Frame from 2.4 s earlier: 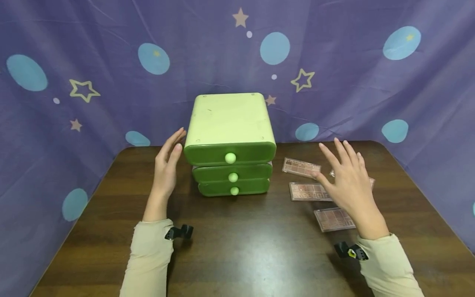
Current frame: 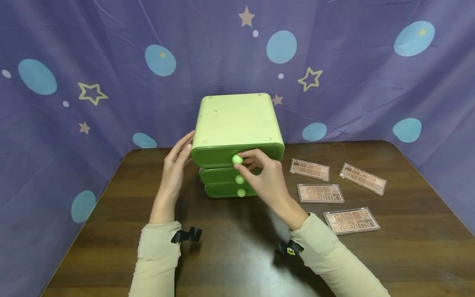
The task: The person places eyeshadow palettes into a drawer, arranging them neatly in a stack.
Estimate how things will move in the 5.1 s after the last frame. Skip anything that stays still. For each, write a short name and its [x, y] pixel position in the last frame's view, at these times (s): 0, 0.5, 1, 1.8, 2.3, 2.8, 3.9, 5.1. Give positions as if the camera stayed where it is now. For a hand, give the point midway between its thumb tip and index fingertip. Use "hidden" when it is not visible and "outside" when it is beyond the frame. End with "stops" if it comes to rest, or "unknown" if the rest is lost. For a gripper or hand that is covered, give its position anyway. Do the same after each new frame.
green plastic drawer with round knob: [237, 155] [237, 161] [238, 170] [238, 186] [238, 191] stops
right hand: [231, 162] [232, 169] [232, 182] [233, 200] [234, 207] [242, 212] [332, 224] [339, 224]

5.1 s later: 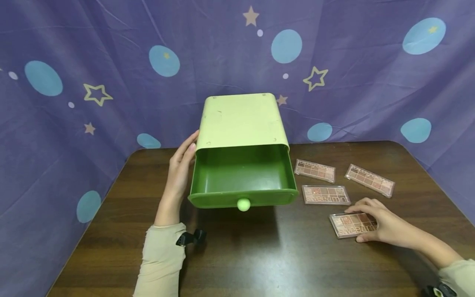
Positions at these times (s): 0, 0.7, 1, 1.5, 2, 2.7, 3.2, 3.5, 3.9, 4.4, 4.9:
clear eyeshadow palette: [356, 224] [361, 215] [361, 208] [355, 197] [333, 180] [283, 166] [251, 170] [242, 177] [241, 179] stops
right hand: [345, 226] [349, 217] [350, 210] [345, 201] [318, 184] [273, 171] [240, 173] [234, 177] [233, 181] [229, 183] [230, 173]

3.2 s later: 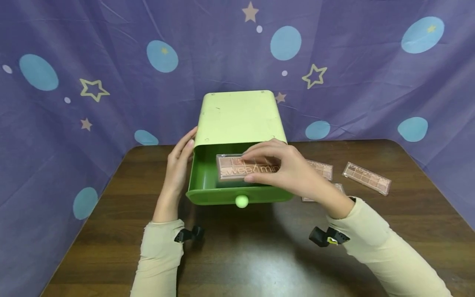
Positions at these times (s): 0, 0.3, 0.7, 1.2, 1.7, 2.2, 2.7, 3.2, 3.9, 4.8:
clear eyeshadow palette: [249, 167] [241, 174] [240, 176] stops
clear eyeshadow palette: [312, 198] [312, 198] [312, 198] [312, 198] [312, 198] [312, 198] [312, 198] [312, 198] [312, 198] [322, 191]
right hand: [238, 170] [232, 174] [231, 179] [228, 180] [228, 171] [273, 164] [309, 165] [316, 176] [317, 187] [312, 194]

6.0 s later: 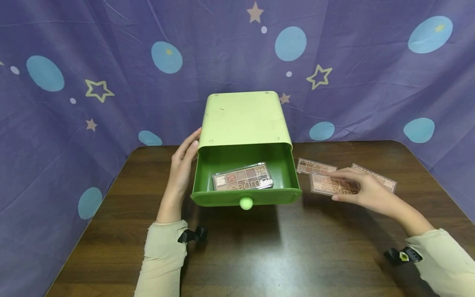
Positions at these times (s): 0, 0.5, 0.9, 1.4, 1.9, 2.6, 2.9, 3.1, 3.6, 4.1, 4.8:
clear eyeshadow palette: [336, 186] [342, 184] [343, 179] [334, 173] [309, 169] [271, 167] [257, 168] [254, 170] [251, 174] stops
right hand: [325, 186] [331, 185] [331, 182] [324, 175] [298, 174] [262, 172] [247, 172] [242, 174] [240, 176] [240, 178] [269, 165]

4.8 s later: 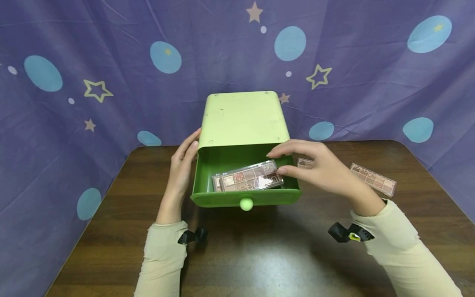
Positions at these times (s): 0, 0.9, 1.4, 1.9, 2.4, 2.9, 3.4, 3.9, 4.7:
clear eyeshadow palette: [307, 164] [307, 164] [307, 164] [307, 164] [316, 168] [317, 169] [320, 167] [324, 169] [333, 171]
right hand: [269, 165] [310, 163] [317, 163] [314, 166] [308, 169] [307, 170] [310, 166] [314, 169] [327, 173]

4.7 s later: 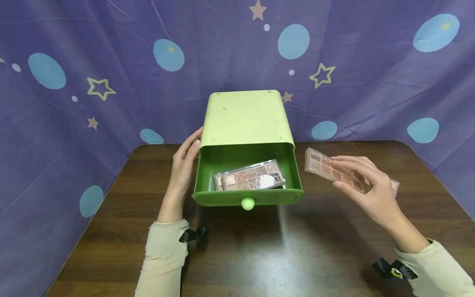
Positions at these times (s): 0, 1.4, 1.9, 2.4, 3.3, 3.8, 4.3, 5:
clear eyeshadow palette: [336, 172] [285, 166] [264, 167] [254, 170] [249, 173] stops
right hand: [329, 173] [276, 171] [254, 170] [243, 175] [239, 175] [263, 167] [314, 171] [358, 174]

